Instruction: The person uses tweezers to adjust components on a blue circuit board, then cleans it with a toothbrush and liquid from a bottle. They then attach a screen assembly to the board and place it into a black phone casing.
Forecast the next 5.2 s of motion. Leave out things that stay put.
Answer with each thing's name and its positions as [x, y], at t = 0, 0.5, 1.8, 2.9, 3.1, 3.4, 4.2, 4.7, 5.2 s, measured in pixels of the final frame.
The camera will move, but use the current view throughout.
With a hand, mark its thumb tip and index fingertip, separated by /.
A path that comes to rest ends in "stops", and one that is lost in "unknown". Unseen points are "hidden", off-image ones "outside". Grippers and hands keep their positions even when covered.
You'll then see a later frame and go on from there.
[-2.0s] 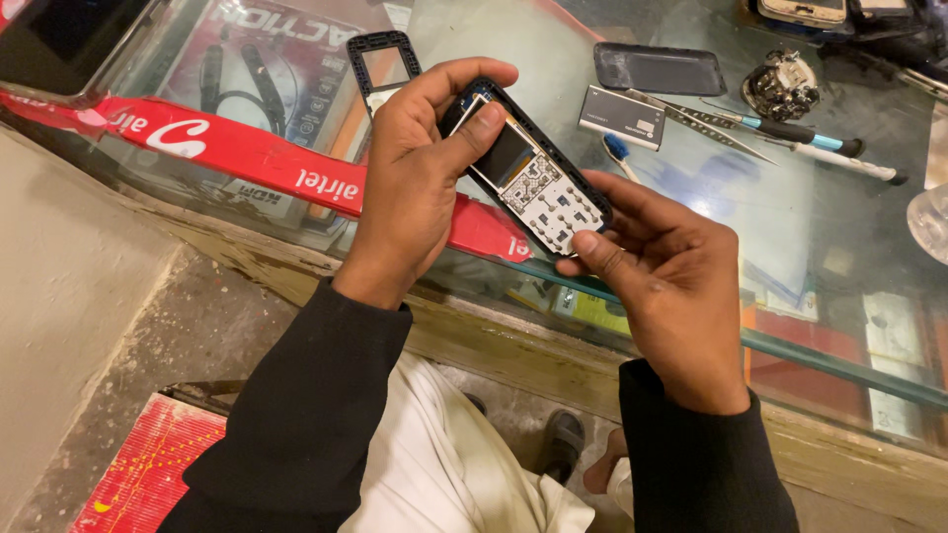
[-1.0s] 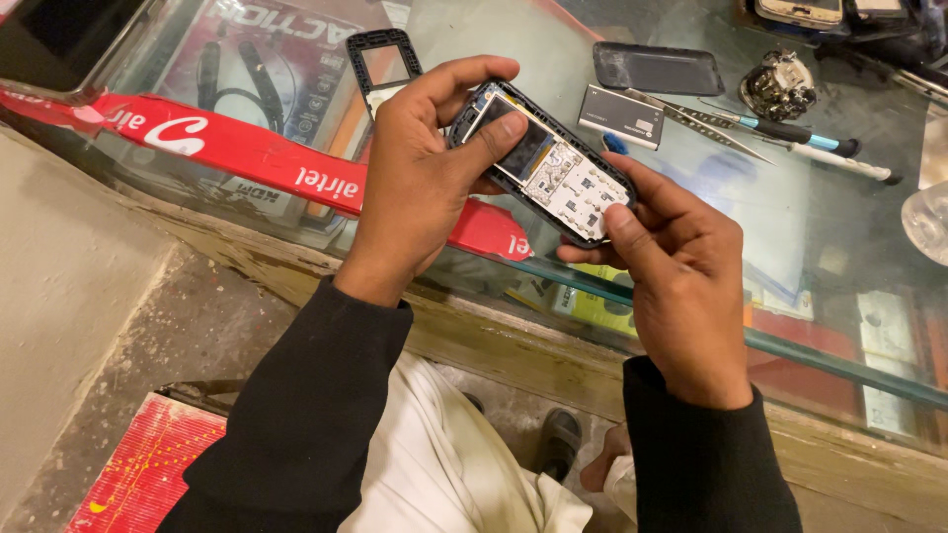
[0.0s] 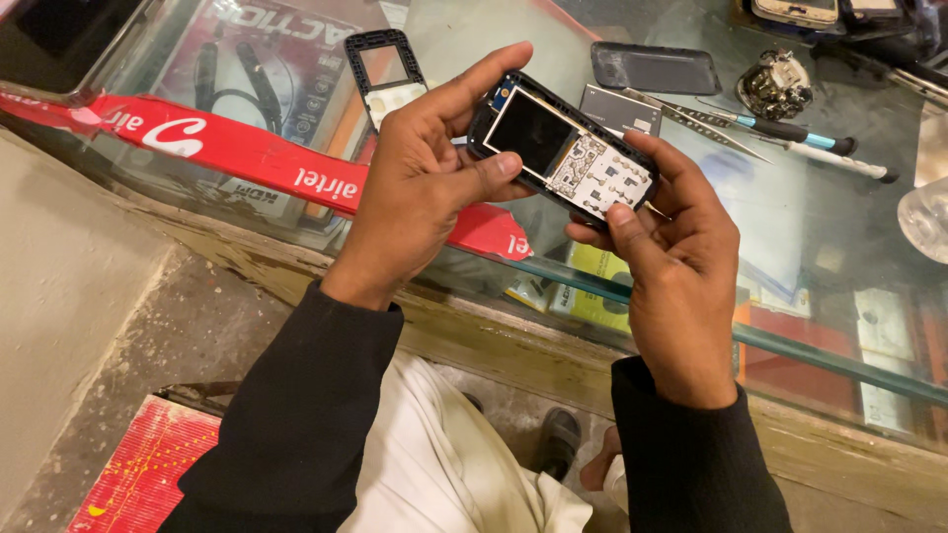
black phone casing with circuit board and screen: [563, 150] [561, 156] [554, 176] [549, 158] [549, 159] [550, 164] [553, 194] [550, 182] [564, 174]
left hand: [521, 162]/[523, 47] [527, 159]/[526, 67] [546, 184]/[542, 160] [549, 183]/[549, 110] [557, 176]/[555, 125] [554, 172]/[555, 133] [558, 195]/[567, 157] [559, 188]/[561, 148] [543, 206]/[544, 129]
right hand: [617, 207]/[629, 134] [613, 210]/[622, 139] [607, 214]/[632, 197] [628, 168]/[616, 123] [625, 159]/[608, 131] [615, 168]/[602, 147] [610, 167]/[595, 162] [619, 164]/[598, 124] [607, 169]/[623, 123]

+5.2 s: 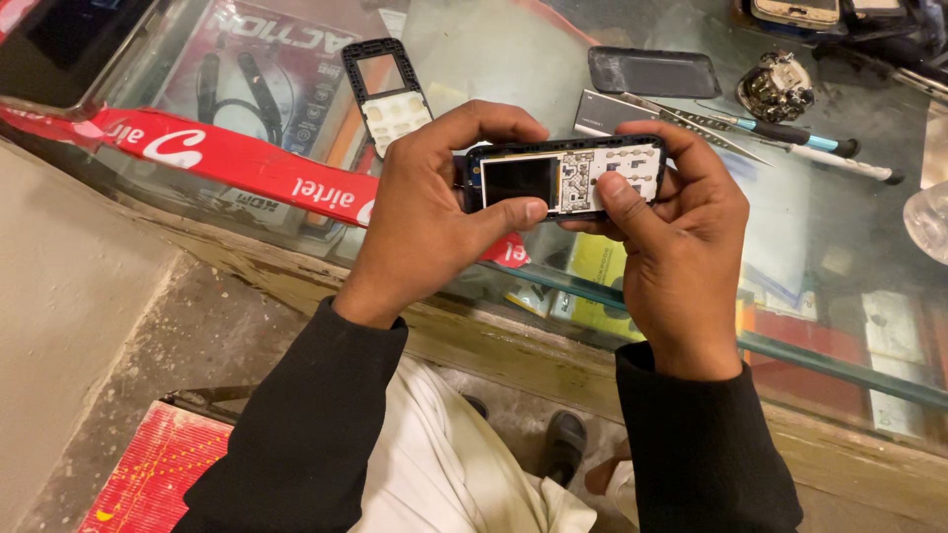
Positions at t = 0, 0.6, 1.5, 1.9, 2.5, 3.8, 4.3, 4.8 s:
black phone casing with circuit board and screen: [563, 179] [562, 181] [571, 180] [578, 177] [584, 178] [583, 185] [580, 181] [572, 196]
left hand: [542, 211]/[541, 135] [533, 191]/[534, 135] [532, 173]/[529, 134] [517, 161]/[525, 128] [498, 146]/[530, 126] [489, 147]/[533, 129] [530, 169]/[529, 119] [522, 171]/[528, 129]
right hand: [606, 174]/[622, 127] [583, 185]/[617, 145] [571, 175]/[593, 160] [567, 175]/[604, 168] [575, 173]/[612, 171] [571, 187]/[602, 168] [569, 186]/[604, 178] [559, 186]/[572, 170]

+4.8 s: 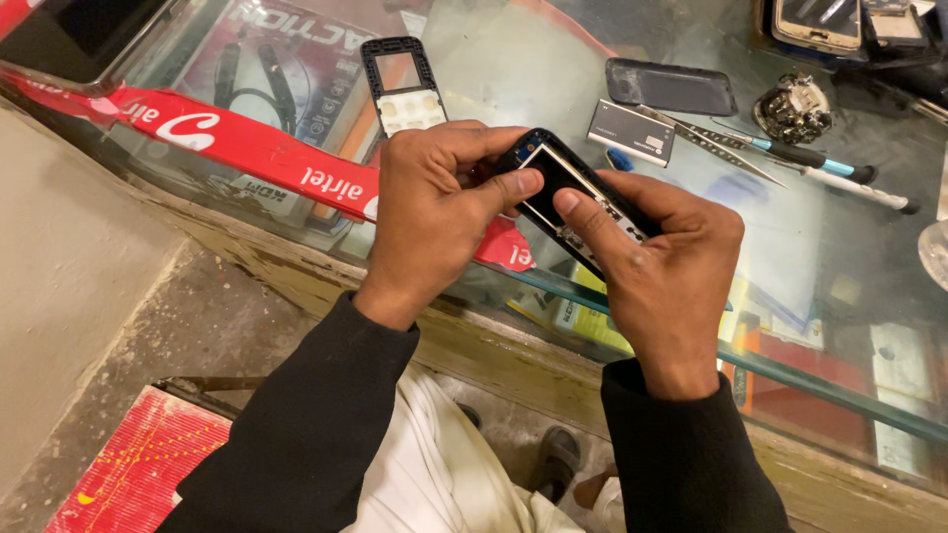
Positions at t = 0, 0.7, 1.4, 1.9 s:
left hand: [533, 177]/[541, 136] [534, 145]/[548, 144] [524, 142]/[547, 121] [538, 155]/[548, 134]

